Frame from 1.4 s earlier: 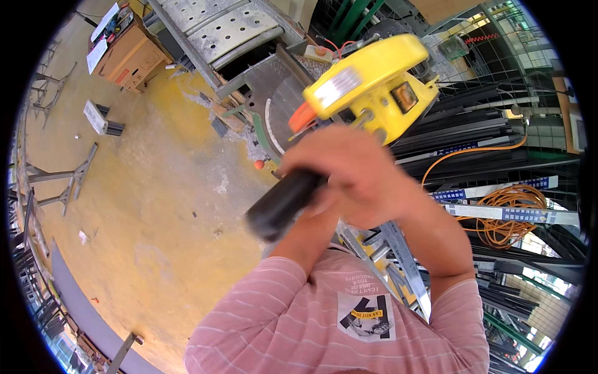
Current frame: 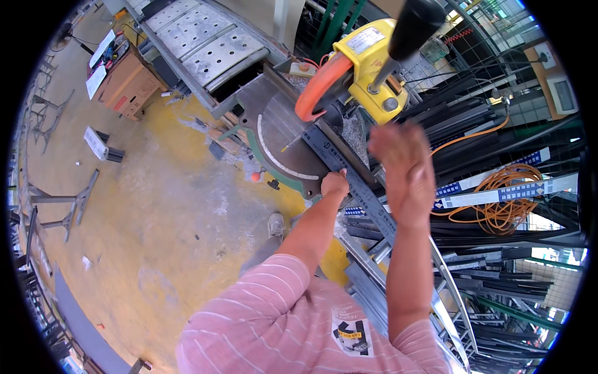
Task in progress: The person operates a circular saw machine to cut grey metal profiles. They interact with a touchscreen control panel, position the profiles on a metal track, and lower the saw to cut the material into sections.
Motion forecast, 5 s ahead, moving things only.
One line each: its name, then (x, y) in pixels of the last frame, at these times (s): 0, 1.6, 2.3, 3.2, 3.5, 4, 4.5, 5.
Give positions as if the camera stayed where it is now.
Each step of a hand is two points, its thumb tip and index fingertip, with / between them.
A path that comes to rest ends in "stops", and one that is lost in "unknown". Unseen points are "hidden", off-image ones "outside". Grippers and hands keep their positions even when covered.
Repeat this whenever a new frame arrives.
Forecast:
yellow circular saw head with orange guard and lever: (360, 70) (360, 70) (360, 70) (328, 85) (337, 112) (344, 102) (315, 20) (382, 96)
grey metal profile stock: (360, 190) (282, 101) (282, 99) (279, 69) (288, 73) (289, 82) (306, 108) (385, 224)
short grey metal profile section: hidden hidden hidden hidden hidden hidden (202, 44) (181, 55)
left hand: (345, 169)/(344, 184) (276, 102)/(275, 112) (274, 100)/(271, 111) (272, 98)/(268, 106) (270, 94)/(266, 102) (269, 94)/(268, 97) (247, 97)/(243, 91) (200, 78)/(197, 76)
right hand: (411, 168)/(401, 133) (375, 220)/(368, 219) (339, 172)/(332, 170) (258, 200)/(241, 204) (241, 197)/(235, 201) (220, 203)/(229, 207) (460, 113)/(437, 109) (358, 220)/(359, 218)

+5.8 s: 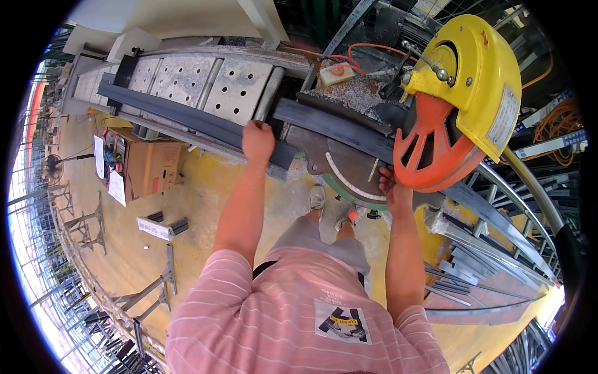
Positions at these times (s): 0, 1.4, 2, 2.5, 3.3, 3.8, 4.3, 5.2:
yellow circular saw head with orange guard and lever: (462, 101) (462, 101) (466, 122) (414, 134) (456, 97) stops
grey metal profile stock: (453, 190) (349, 138) (366, 147) (460, 199) (451, 235) (451, 235) (451, 235) (384, 149)
short grey metal profile section: (192, 119) (178, 123) (178, 123) (178, 123) (178, 123) hidden hidden hidden
short grey metal profile section: hidden hidden hidden hidden (212, 107) (153, 132) (175, 118) (175, 125)
left hand: (265, 124)/(259, 124) (296, 118)/(304, 130) (311, 118)/(312, 128) (305, 115)/(305, 125) (310, 131)/(301, 128) (247, 142)/(241, 139) (226, 133)/(214, 139) (324, 140)/(327, 142)
right hand: (405, 167)/(401, 165) (435, 180)/(430, 176) (531, 308)/(529, 275) (361, 265)/(361, 270) (458, 276)/(503, 249) (301, 178)/(301, 145) (309, 190)/(308, 170) (412, 170)/(408, 168)

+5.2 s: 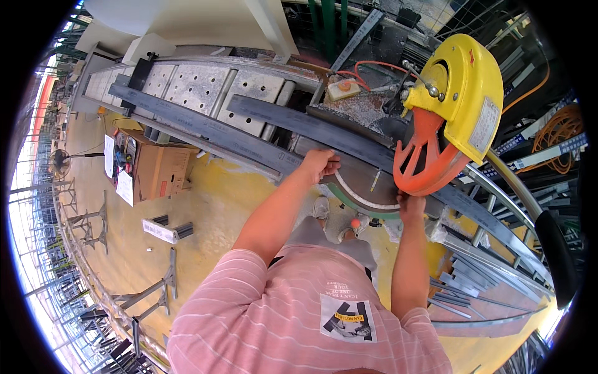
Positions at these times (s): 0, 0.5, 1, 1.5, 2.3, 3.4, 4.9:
yellow circular saw head with orange guard and lever: (453, 112) (453, 112) (453, 112) (453, 112) (414, 137) (452, 112) (452, 112)
grey metal profile stock: (388, 161) (354, 145) (342, 145) (363, 152) (459, 208) (459, 224) (449, 196)
short grey metal profile section: hidden hidden hidden hidden hidden (176, 131) (197, 127)
left hand: (332, 151)/(335, 153) (316, 135)/(321, 138) (317, 135)/(320, 141) (318, 130)/(318, 134) (313, 123)/(312, 129) (232, 147)/(226, 143) (291, 150)/(290, 145)
right hand: (414, 182)/(411, 181) (455, 205)/(451, 203) (432, 191)/(426, 187) (564, 267)/(561, 183) (353, 265)/(356, 263) (317, 193)/(316, 174) (422, 188)/(416, 190)

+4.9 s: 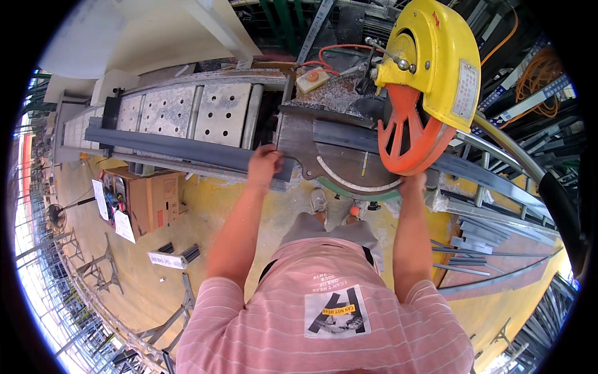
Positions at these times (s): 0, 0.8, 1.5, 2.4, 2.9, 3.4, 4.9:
yellow circular saw head with orange guard and lever: (430, 82) (430, 82) (430, 82) (398, 116) (424, 109) (416, 62) (416, 62)
grey metal profile stock: (444, 165) (313, 131) (307, 132) (340, 144) (329, 138) (440, 213) hidden
grey metal profile sections with printed film: hidden hidden hidden hidden hidden (190, 144) (134, 270)
left hand: (275, 152)/(273, 147) (285, 129)/(290, 129) (294, 126)/(297, 132) (285, 121)/(285, 126) (284, 121)/(277, 122) (285, 153)/(274, 148) (157, 266)/(159, 262)
right hand: (415, 161)/(409, 163) (444, 166)/(439, 166) (435, 153)/(427, 156) (369, 256)/(368, 260) (427, 318)/(440, 298) (341, 213)/(341, 185) (263, 266)/(241, 251)

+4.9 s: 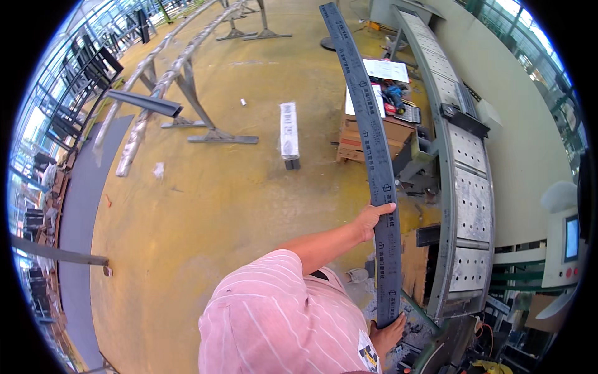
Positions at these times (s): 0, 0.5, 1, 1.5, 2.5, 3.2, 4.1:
grey metal profile sections with printed film: (376, 150) (180, 140) (138, 133) (130, 129) (127, 126) (131, 130) (135, 132)
dark grey grooved metal profiles: (145, 103) (145, 103) (145, 103) (145, 103) (136, 116) (134, 121) (145, 113)
left hand: (391, 204)/(391, 206) (205, 155)/(205, 156) (138, 129)/(140, 131) (156, 135)/(156, 138) (135, 121)/(147, 120) (133, 130)/(132, 139) (141, 132)/(140, 137)
right hand: (375, 323)/(405, 314) (304, 257)/(311, 223) (186, 168)/(186, 140) (160, 148)/(164, 125) (166, 145)/(167, 122) (156, 138)/(160, 121) (160, 126)/(164, 129)

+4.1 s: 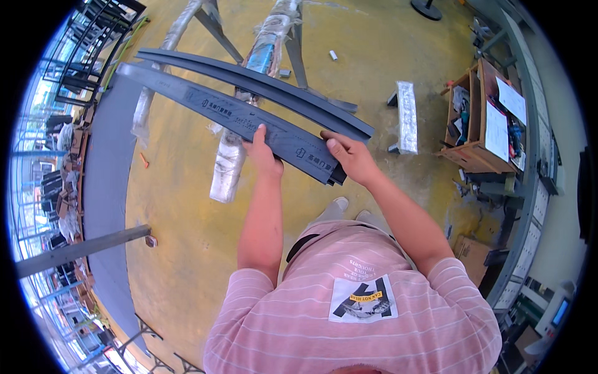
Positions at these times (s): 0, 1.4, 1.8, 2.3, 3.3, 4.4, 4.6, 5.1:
grey metal profile stock: hidden (447, 373) (447, 373) outside outside outside outside hidden
left hand: (262, 127)/(250, 126) (388, 231)/(386, 231) (412, 342)/(412, 339) outside outside outside outside outside
right hand: (332, 142)/(326, 137) (385, 343)/(386, 338) (342, 346)/(343, 341) outside outside outside outside outside

